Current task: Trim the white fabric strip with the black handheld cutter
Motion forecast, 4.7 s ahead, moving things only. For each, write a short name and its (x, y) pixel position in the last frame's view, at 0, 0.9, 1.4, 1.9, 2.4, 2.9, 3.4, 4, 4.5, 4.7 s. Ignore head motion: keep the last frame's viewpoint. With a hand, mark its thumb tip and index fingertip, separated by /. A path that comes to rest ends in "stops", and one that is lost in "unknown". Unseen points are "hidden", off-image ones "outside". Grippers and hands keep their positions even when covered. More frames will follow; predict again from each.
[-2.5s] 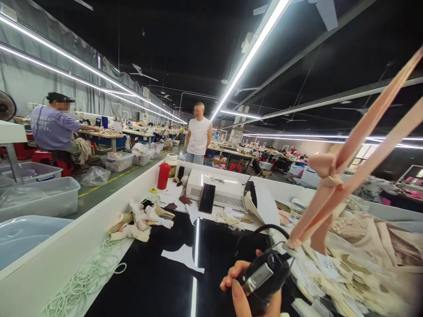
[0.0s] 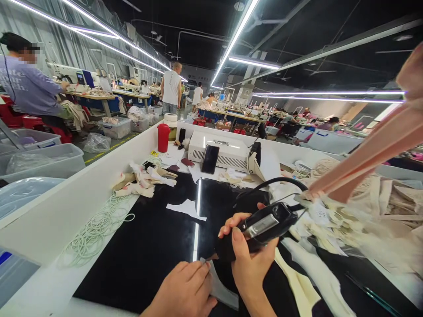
black handheld cutter: (260, 229) (257, 228) (275, 241) (296, 256) (323, 274) (320, 277) (316, 276) (317, 275) (319, 273) (320, 270)
sheer grey-white fabric strip: (219, 287) (218, 287) (216, 285) (215, 282) (214, 281) (200, 271) (206, 265) stops

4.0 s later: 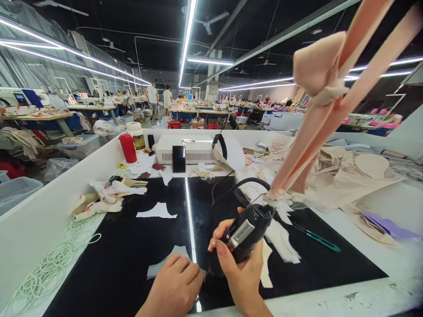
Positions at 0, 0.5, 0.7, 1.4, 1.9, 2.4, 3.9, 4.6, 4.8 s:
black handheld cutter: (245, 234) (246, 232) (246, 229) (246, 229) (243, 230) (244, 235) (187, 223) (186, 226) (184, 227)
sheer grey-white fabric strip: (175, 261) (175, 259) (175, 260) (174, 259) (173, 259) (174, 259) (172, 271) (171, 272) (168, 273)
left hand: (199, 271)/(199, 284) (198, 272)/(200, 282) (197, 272)/(201, 281) (194, 271)/(198, 282) (195, 271)/(196, 285) (194, 274)/(197, 282) (151, 281)/(156, 269) (148, 276)/(152, 271) (145, 271)/(152, 275)
right hand: (218, 235)/(230, 230) (220, 233)/(232, 232) (221, 229)/(234, 230) (220, 230)/(232, 230) (217, 231)/(229, 230) (218, 236)/(236, 218) (165, 226)/(186, 203) (164, 229)/(185, 206) (163, 228)/(183, 207)

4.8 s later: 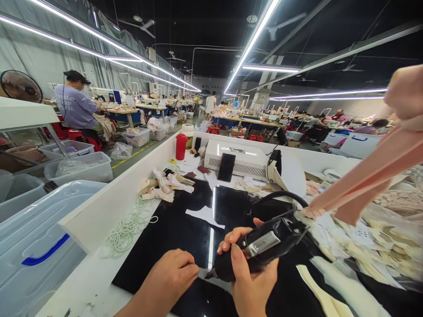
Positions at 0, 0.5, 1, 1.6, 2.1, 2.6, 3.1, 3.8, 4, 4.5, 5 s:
black handheld cutter: (260, 247) (258, 247) (258, 246) (258, 239) (258, 240) (257, 240) (253, 244) (289, 246) (287, 253) (276, 251) (270, 248)
sheer grey-white fabric strip: (215, 282) (214, 280) (214, 280) (215, 281) (215, 283) (216, 282) (211, 280) (222, 293) (224, 293) (219, 290) (217, 288)
left hand: (193, 268)/(199, 275) (195, 265)/(197, 276) (195, 269)/(200, 273) (199, 278)/(202, 272) (200, 286)/(202, 284) (199, 285)/(202, 283) (191, 277)/(198, 275) (198, 294)/(198, 302) (202, 302)/(213, 288) (200, 313)/(220, 277) outside/(217, 275)
right hand: (234, 238)/(255, 223) (230, 240)/(252, 224) (232, 238)/(252, 225) (233, 232)/(255, 219) (232, 234)/(254, 221) (231, 233)/(252, 220) (228, 235)/(248, 221) (252, 238)/(283, 221) (259, 241)/(283, 227) (248, 243)/(269, 227) (241, 238)/(263, 224)

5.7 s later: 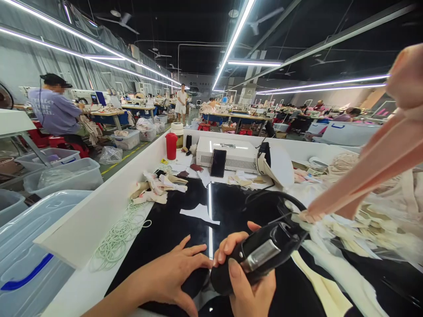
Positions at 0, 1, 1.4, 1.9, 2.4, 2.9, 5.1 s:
black handheld cutter: (260, 254) (293, 245) (273, 233) (272, 234) (270, 234) (274, 243) hidden
sheer grey-white fabric strip: (207, 289) (210, 262) (210, 271) (212, 274) (212, 278) (212, 279) hidden
left hand: outside/(221, 267) (192, 237)/(206, 239) (216, 313)/(223, 263) outside/(226, 263) stops
right hand: (232, 250)/(249, 227) (264, 237)/(285, 219) (245, 230)/(259, 228) (243, 233)/(256, 232) (244, 233)/(254, 231) (250, 237)/(263, 223) unknown

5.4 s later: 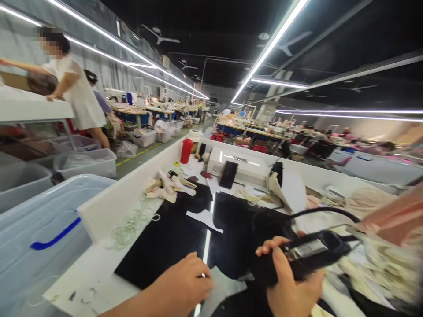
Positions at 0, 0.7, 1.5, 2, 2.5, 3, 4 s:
black handheld cutter: hidden (293, 274) (287, 271) (283, 272) (279, 276) (299, 265) (301, 258)
left hand: (212, 303)/(218, 299) (209, 312)/(230, 294) outside/(234, 294) outside/(232, 293) outside/(230, 298) outside/(233, 283) outside/(235, 283)

